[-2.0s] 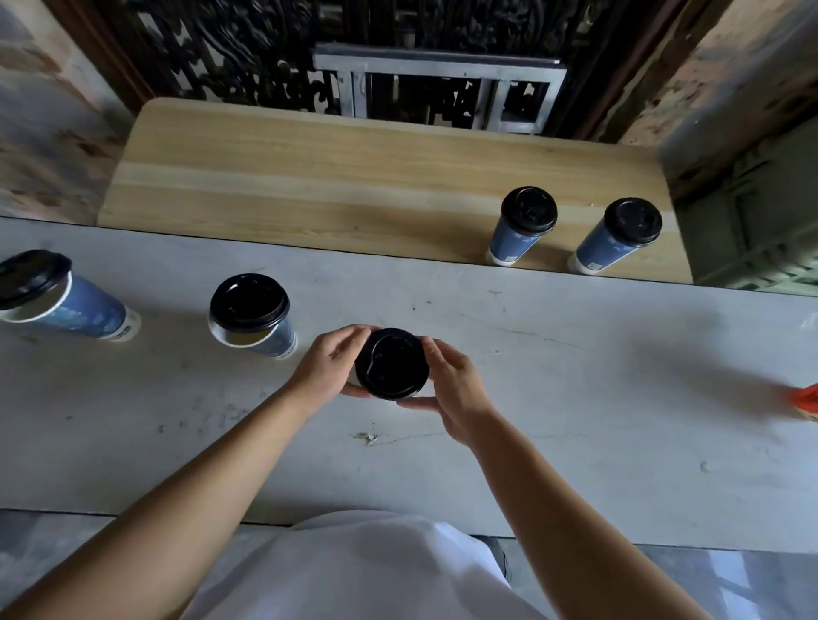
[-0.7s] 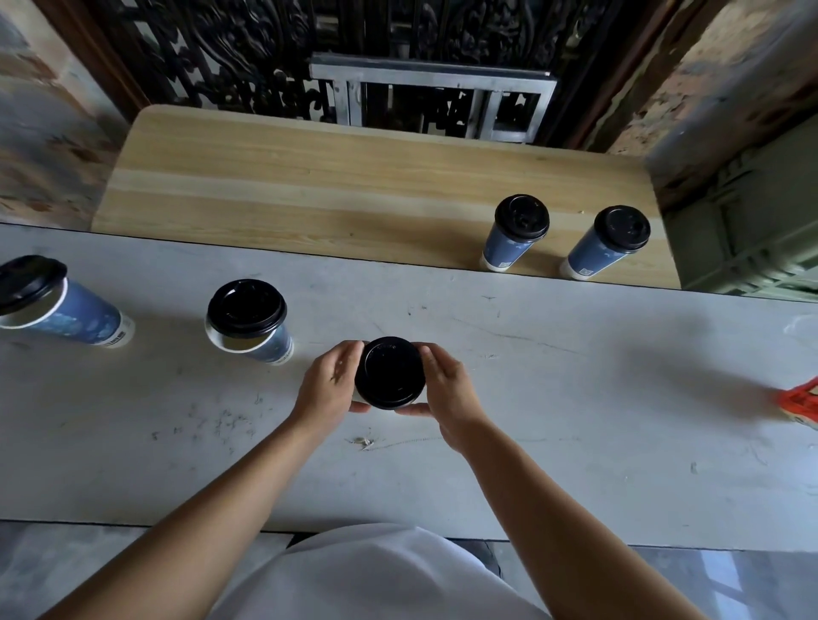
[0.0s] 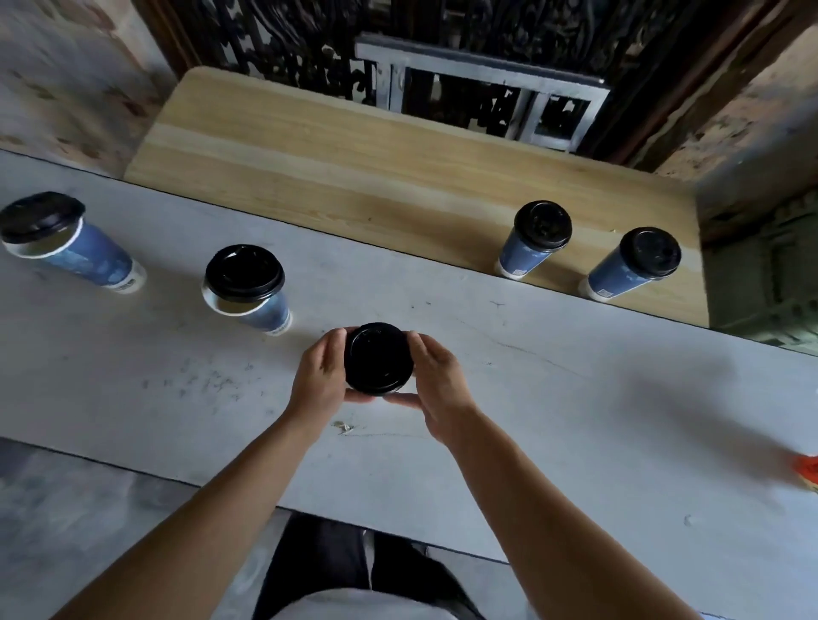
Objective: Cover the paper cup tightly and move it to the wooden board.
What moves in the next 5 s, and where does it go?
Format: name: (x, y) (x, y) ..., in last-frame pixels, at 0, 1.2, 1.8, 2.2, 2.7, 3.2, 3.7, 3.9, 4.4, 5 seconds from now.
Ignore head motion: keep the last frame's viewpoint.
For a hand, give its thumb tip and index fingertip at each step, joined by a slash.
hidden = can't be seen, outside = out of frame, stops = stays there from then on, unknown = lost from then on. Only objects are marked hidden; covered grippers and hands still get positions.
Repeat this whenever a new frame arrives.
blue paper cup with black lid: (378, 360) (434, 399) (431, 394) (431, 380) (430, 382) (409, 383) (390, 331) (379, 286) (414, 164) (411, 185)
left hand: (343, 333)/(364, 335) (382, 371)/(401, 368) (389, 356)/(399, 355) (381, 354)/(409, 337) (382, 353)/(392, 348) (359, 353)/(378, 356) (330, 380)/(295, 367) stops
right hand: (408, 339)/(388, 342) (457, 362)/(434, 364) (461, 359)/(440, 361) (462, 362)/(444, 356) (462, 362)/(443, 352) (417, 407)/(424, 349) (391, 367)/(408, 323) (405, 320)/(408, 277) (423, 176)/(406, 146) (432, 185)/(413, 162)

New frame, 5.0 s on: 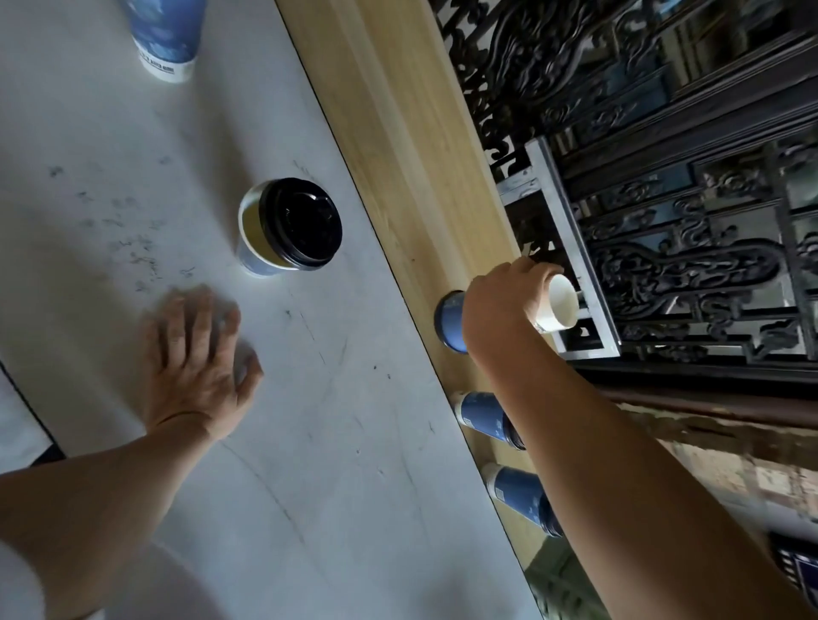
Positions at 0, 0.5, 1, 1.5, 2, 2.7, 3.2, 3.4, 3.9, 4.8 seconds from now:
blue paper cup with black lid: (501, 314) (446, 288) (442, 322) (453, 271) (455, 288) (455, 295) stops
left hand: (251, 361)/(227, 310) (252, 362)/(228, 309) (252, 361)/(226, 309) (252, 359)/(228, 308) (252, 363)/(226, 310) (251, 361)/(228, 306) (252, 363)/(228, 313) (252, 362)/(228, 311) (189, 258)/(193, 271) (240, 222)/(310, 211)
right hand: (508, 327)/(511, 290) (440, 314)/(473, 269) (442, 345)/(455, 306) (427, 279)/(469, 262) (425, 293)/(464, 290) (420, 303)/(448, 300) (392, 350)/(423, 344) (373, 370)/(386, 358) (351, 326)/(339, 333) (286, 199)/(349, 220)

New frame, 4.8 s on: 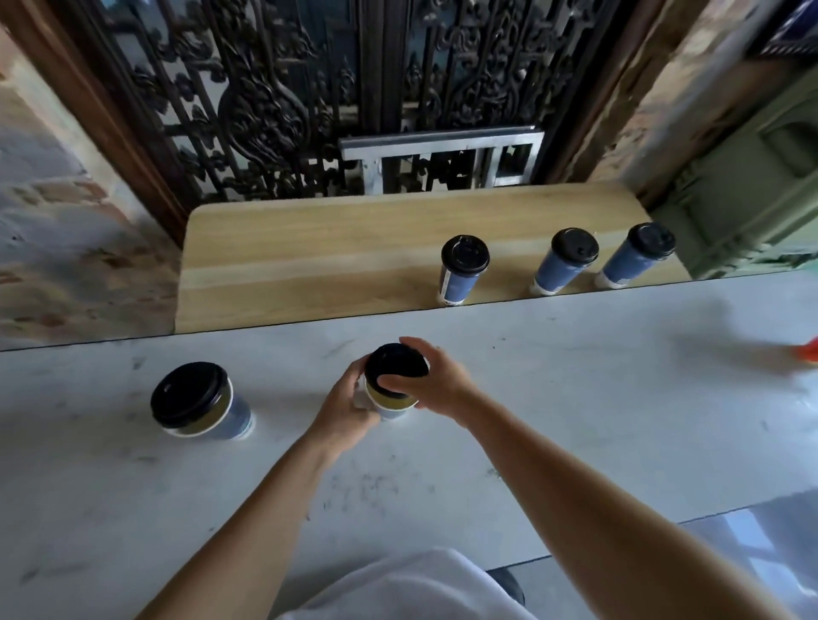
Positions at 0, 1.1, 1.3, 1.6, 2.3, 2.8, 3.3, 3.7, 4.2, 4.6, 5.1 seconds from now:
blue paper cup with black lid: (394, 381) (392, 384) (391, 388) (385, 395) (385, 393) (384, 408) (380, 409) (381, 409) (383, 420) stops
left hand: (385, 411)/(386, 362) (364, 374)/(379, 372) (358, 367)/(371, 372) (347, 370)/(367, 377) (350, 371)/(372, 371) (348, 378)/(356, 397) (346, 383)/(370, 385) (344, 386)/(376, 386) (342, 398)/(355, 408) (347, 394)/(364, 403) (347, 396)/(369, 393)
right hand: (382, 377)/(398, 337) (382, 404)/(391, 343) (411, 362)/(399, 357) (408, 376)/(391, 379) (411, 372)/(398, 378) (416, 385)/(397, 390) (411, 386)/(393, 396) (413, 387)/(395, 394) (414, 392)/(395, 399) stops

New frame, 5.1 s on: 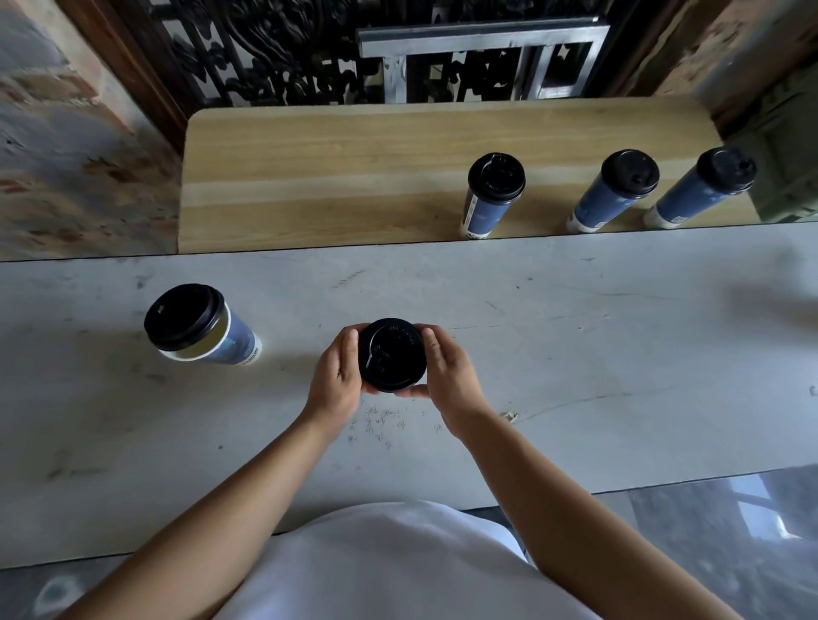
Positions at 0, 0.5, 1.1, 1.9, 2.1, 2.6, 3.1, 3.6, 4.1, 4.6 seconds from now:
blue paper cup with black lid: (391, 357) (379, 365) (396, 327) (391, 163) (384, 150) (383, 203) (387, 179) (351, 255) (356, 185) (372, 197)
left hand: (351, 330)/(376, 328) (322, 328)/(351, 342) (337, 364)/(307, 358) (361, 366)/(314, 372) stops
right hand: (427, 333)/(404, 333) (400, 385)/(389, 338) (394, 349)/(396, 300) (395, 170)/(378, 166) (391, 174)/(370, 163) (399, 217)/(371, 213) (400, 195)/(382, 187) (349, 279)/(338, 235) (353, 215)/(364, 175) (374, 231)/(378, 203)

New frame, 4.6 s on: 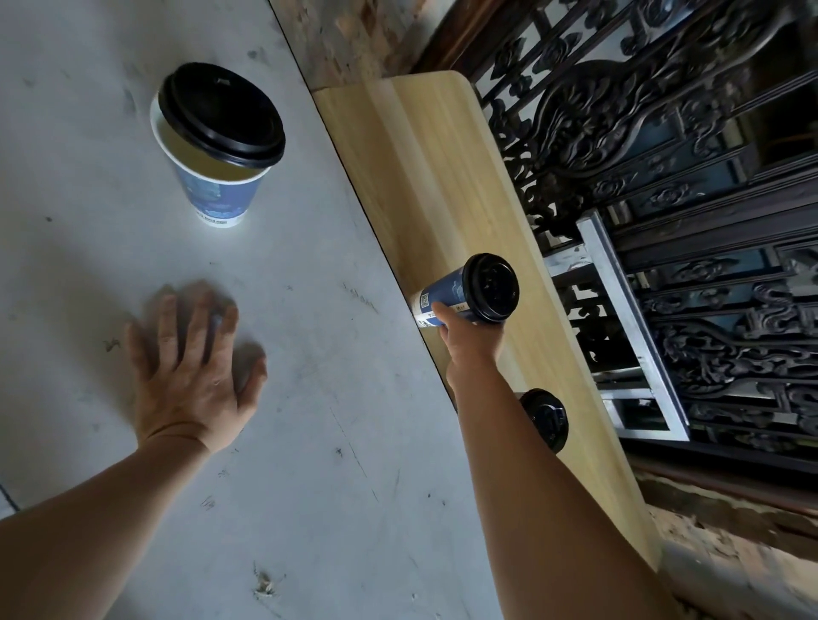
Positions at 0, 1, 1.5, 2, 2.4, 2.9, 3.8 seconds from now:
blue paper cup with black lid: (219, 146) (219, 146) (219, 146) (219, 146) (229, 150) (199, 198) (183, 183)
left hand: (255, 360)/(221, 309) (222, 379)/(223, 329) (135, 319)/(135, 330) (215, 51)/(213, 104) (138, 146)/(240, 125) (148, 238)/(219, 168) (133, 217)/(208, 168)
right hand: (428, 308)/(459, 299) (334, 457)/(347, 432) (249, 406)/(236, 376) (271, 124)/(273, 168) (238, 148)/(283, 144) (212, 200)/(257, 143) (110, 163)/(246, 142)

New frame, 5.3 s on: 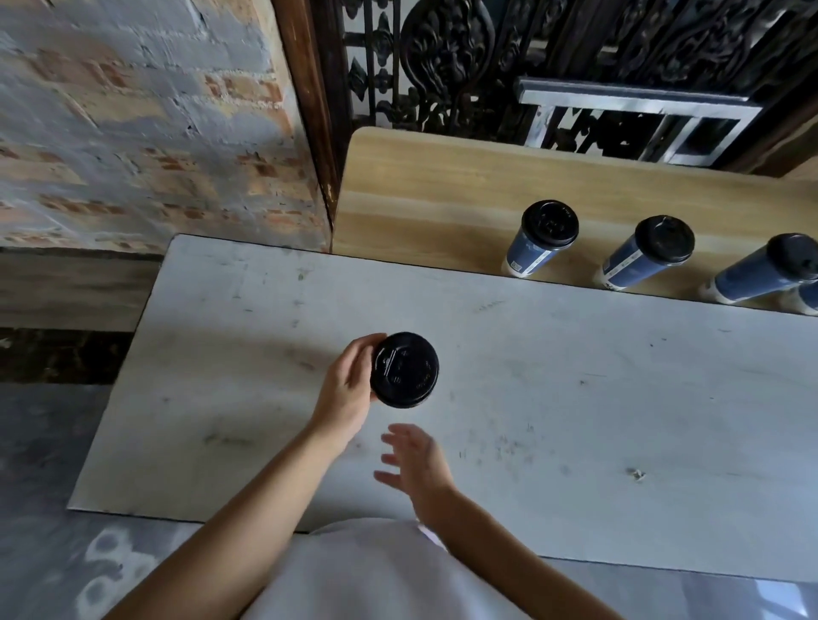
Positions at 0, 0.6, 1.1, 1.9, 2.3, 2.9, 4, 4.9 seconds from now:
left hand: (364, 350)/(387, 341) (369, 341)/(384, 349) (354, 349)/(370, 355) (357, 355)/(375, 362) (360, 354)/(376, 359) (354, 372)/(377, 348) (351, 360)/(376, 348) (354, 353)/(379, 349)
right hand: (393, 444)/(384, 430) (442, 362)/(420, 356) (430, 359)/(408, 357) (431, 365)/(408, 365) (430, 361)/(410, 351) (427, 361)/(410, 359) (431, 360)/(409, 361) (427, 360)/(407, 354)

